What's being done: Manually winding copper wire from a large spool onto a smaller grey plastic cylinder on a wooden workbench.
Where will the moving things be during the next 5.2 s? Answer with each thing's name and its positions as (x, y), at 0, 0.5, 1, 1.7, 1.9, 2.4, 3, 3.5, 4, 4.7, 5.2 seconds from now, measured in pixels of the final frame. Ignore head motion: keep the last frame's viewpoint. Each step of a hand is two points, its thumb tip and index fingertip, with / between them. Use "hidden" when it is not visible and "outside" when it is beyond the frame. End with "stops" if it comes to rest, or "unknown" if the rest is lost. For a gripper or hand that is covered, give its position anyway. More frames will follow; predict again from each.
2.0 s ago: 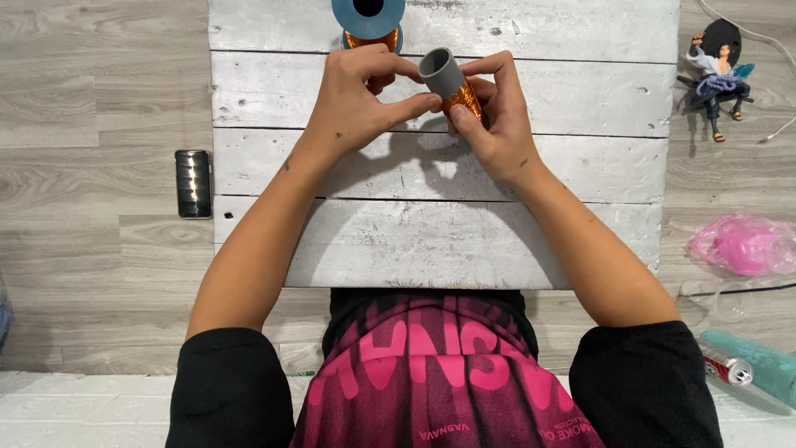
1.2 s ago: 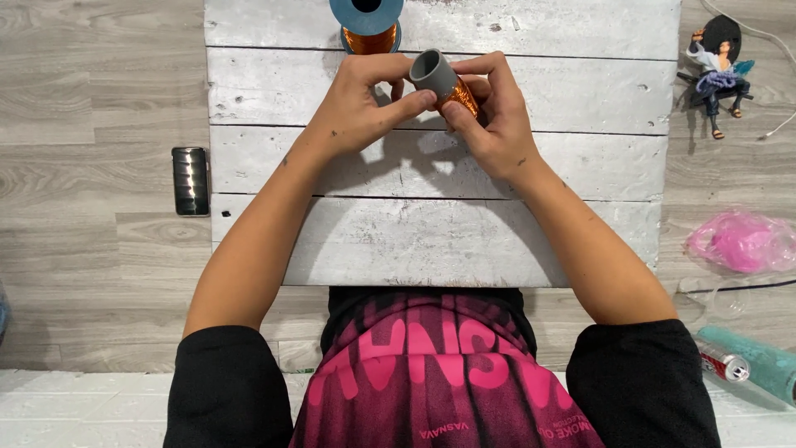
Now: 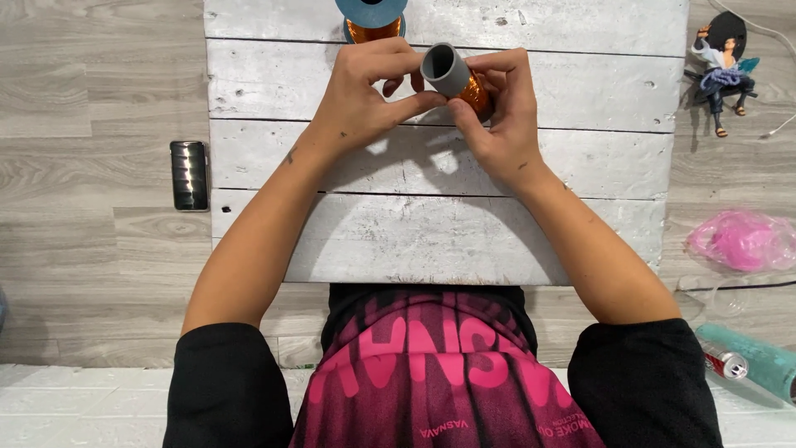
left hand: (447, 96)/(446, 75) (442, 90)/(419, 94) (445, 88)/(413, 100) (441, 77)/(437, 74) (442, 76)/(438, 75) (447, 87)/(433, 74) (441, 79)/(431, 79) (447, 97)/(423, 86) (445, 91)/(430, 71) (450, 107)/(443, 77) (437, 88)/(434, 69)
right hand: (454, 99)/(471, 66) (445, 99)/(457, 55) (441, 97)/(473, 60) (445, 97)/(456, 35) (451, 98)/(456, 43) (453, 92)/(461, 34) (451, 93)/(449, 58) (483, 69)/(448, 51) (449, 94)/(449, 49) (458, 109)/(446, 53) (446, 98)/(451, 60)

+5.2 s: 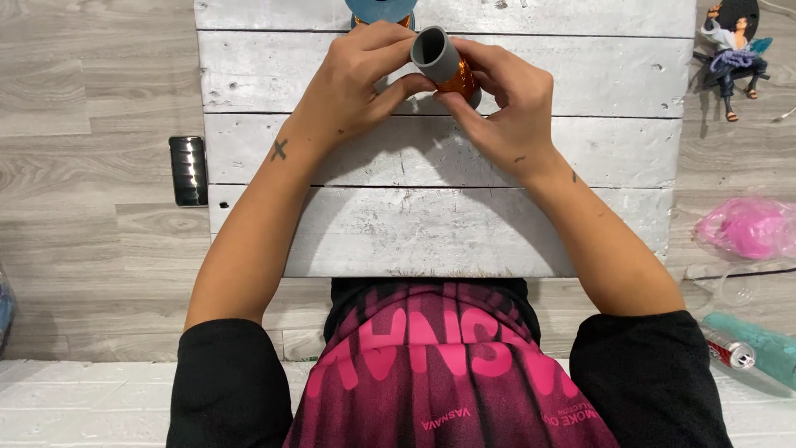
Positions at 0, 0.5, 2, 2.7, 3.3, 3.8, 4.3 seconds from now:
grey plastic tube wound with copper wire: (448, 67) (443, 70) (456, 58) (465, 54) (505, 35) (553, 8) (462, 93)
blue spool of copper wire: (381, 12) (381, 12) (381, 12) (415, 24) (403, 25) (411, 2) outside
left hand: (433, 76)/(428, 57) (440, 84)/(433, 53) (430, 75)/(445, 29) (393, 35)/(410, 24) (432, 31)/outside (419, 31)/outside (452, 139)/(442, 90)
right hand: (441, 87)/(446, 47) (440, 97)/(431, 33) (448, 82)/(446, 24) (451, 81)/(458, 31) (479, 56)/(503, 14) (514, 33)/outside (429, 122)/(467, 71)

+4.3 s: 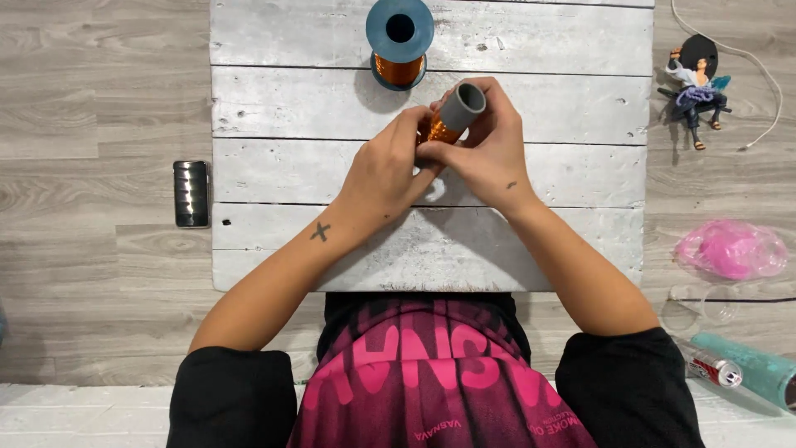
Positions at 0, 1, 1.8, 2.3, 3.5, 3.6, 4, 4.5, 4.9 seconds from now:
grey plastic tube wound with copper wire: (448, 121) (335, 93) (289, 47) (292, 36) (408, 69) (403, 71) (407, 90) (411, 119) (409, 143)
blue spool of copper wire: (398, 49) (398, 49) (398, 49) (369, 60) (441, 72) (434, 70) (483, 291) stops
left hand: (440, 161)/(431, 118) (366, 124)/(337, 71) (296, 68)/(275, 43) (314, 49)/(289, 7) (434, 84)/(415, 52) (431, 90)/(405, 52) (429, 118)/(395, 73) (417, 153)/(413, 109) (411, 155)/(406, 140)
right hand: (420, 145)/(451, 101) (364, 83)/(364, 97) (315, 54)/(339, 68) (341, 40)/(336, 31) (426, 91)/(442, 42) (423, 98)/(427, 51) (440, 100)/(429, 103) (436, 110)/(428, 110) (434, 103)/(436, 101)

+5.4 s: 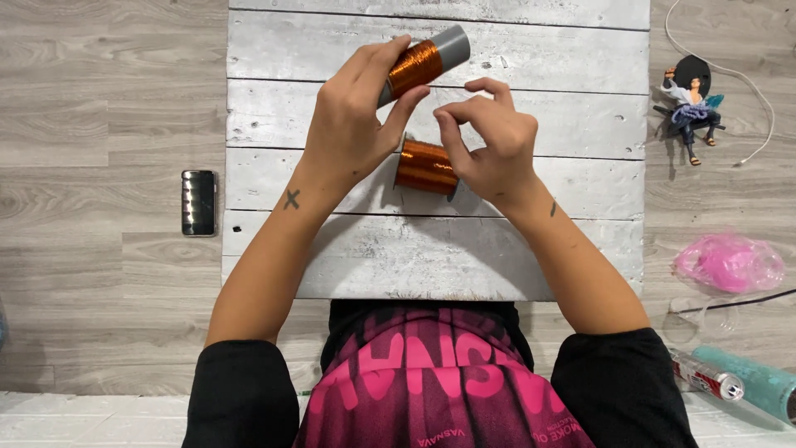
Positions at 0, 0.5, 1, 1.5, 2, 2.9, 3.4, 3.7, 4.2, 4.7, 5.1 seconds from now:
grey plastic tube wound with copper wire: (419, 65) (432, 130) (419, 134) (396, 50) (347, 31) (396, 121) (353, 35) (406, 108) (403, 87) (400, 63) (411, 133)
left hand: (422, 85)/(408, 41) (431, 139)/(433, 112) (417, 146)/(412, 124) (399, 69)/(394, 39) (354, 26)/(360, 32) (395, 131)/(383, 110) (374, 34)/(364, 27) (401, 110)/(393, 97) (407, 105)/(384, 83) (393, 75)/(385, 57) (409, 145)/(395, 121)
right hand: (444, 108)/(440, 119) (420, 129)/(421, 119) (430, 110)/(431, 115) (411, 129)/(432, 120) (425, 107)/(405, 126) (428, 94)/(430, 123) (424, 94)/(418, 122) (438, 91)/(421, 99) (431, 82)/(425, 110) (418, 108)/(417, 123) (440, 80)/(441, 109)

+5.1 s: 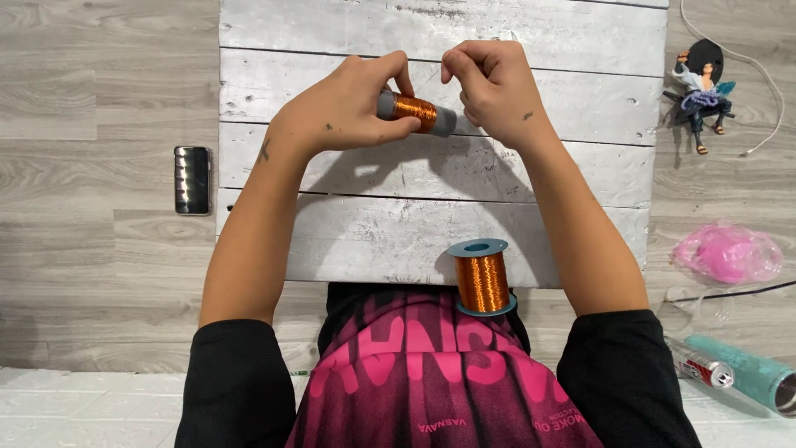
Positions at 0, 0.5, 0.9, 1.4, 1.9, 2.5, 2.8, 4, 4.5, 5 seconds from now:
grey plastic tube wound with copper wire: (415, 112) (365, 16) (424, 97) (411, 62) (416, 41) (396, 56) (377, 29) (398, 40) (399, 112) (398, 73)
left hand: (414, 124)/(399, 98) (382, 20)/(366, 14) (417, 109)/(408, 82) (409, 82)/(392, 55) (403, 45)/(388, 31) (386, 38)/(370, 44) (339, 3)/(325, 43) (341, 17)/(341, 42) (375, 74)/(378, 86) (358, 38)/(376, 51)
right hand: (449, 55)/(448, 87) (429, 67)/(427, 98) (447, 66)/(443, 90) (438, 64)/(436, 99) (414, 83)/(420, 114) (434, 77)/(428, 105) (413, 97)/(408, 123) (404, 104)/(403, 133) (445, 59)/(443, 90) (411, 95)/(411, 112)

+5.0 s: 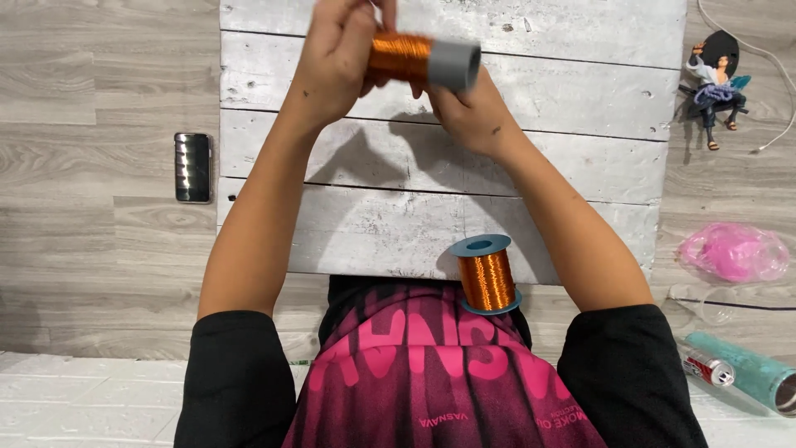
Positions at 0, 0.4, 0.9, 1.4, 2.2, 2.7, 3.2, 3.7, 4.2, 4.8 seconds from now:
grey plastic tube wound with copper wire: (408, 59) (418, 114) (353, 2) (409, 72) (419, 131) (414, 31) (432, 108) (402, 47) (419, 47) (433, 123)
left hand: (366, 20)/(385, 34) (395, 71)/(398, 77) outside (383, 42)/(381, 46) (397, 84)/(398, 99) (363, 8)/(377, 30) (407, 70)/(408, 74) (356, 6)/(367, 31) (381, 25)/(383, 39) (401, 78)/(410, 94)
right hand: (420, 83)/(420, 101) (437, 73)/(442, 101) (408, 93)/(409, 119) (457, 53)/(449, 82) (467, 42)/(460, 73) (422, 102)/(416, 131) (456, 77)/(457, 110) (419, 100)/(424, 125) (450, 85)/(444, 116) (447, 90)/(446, 112)

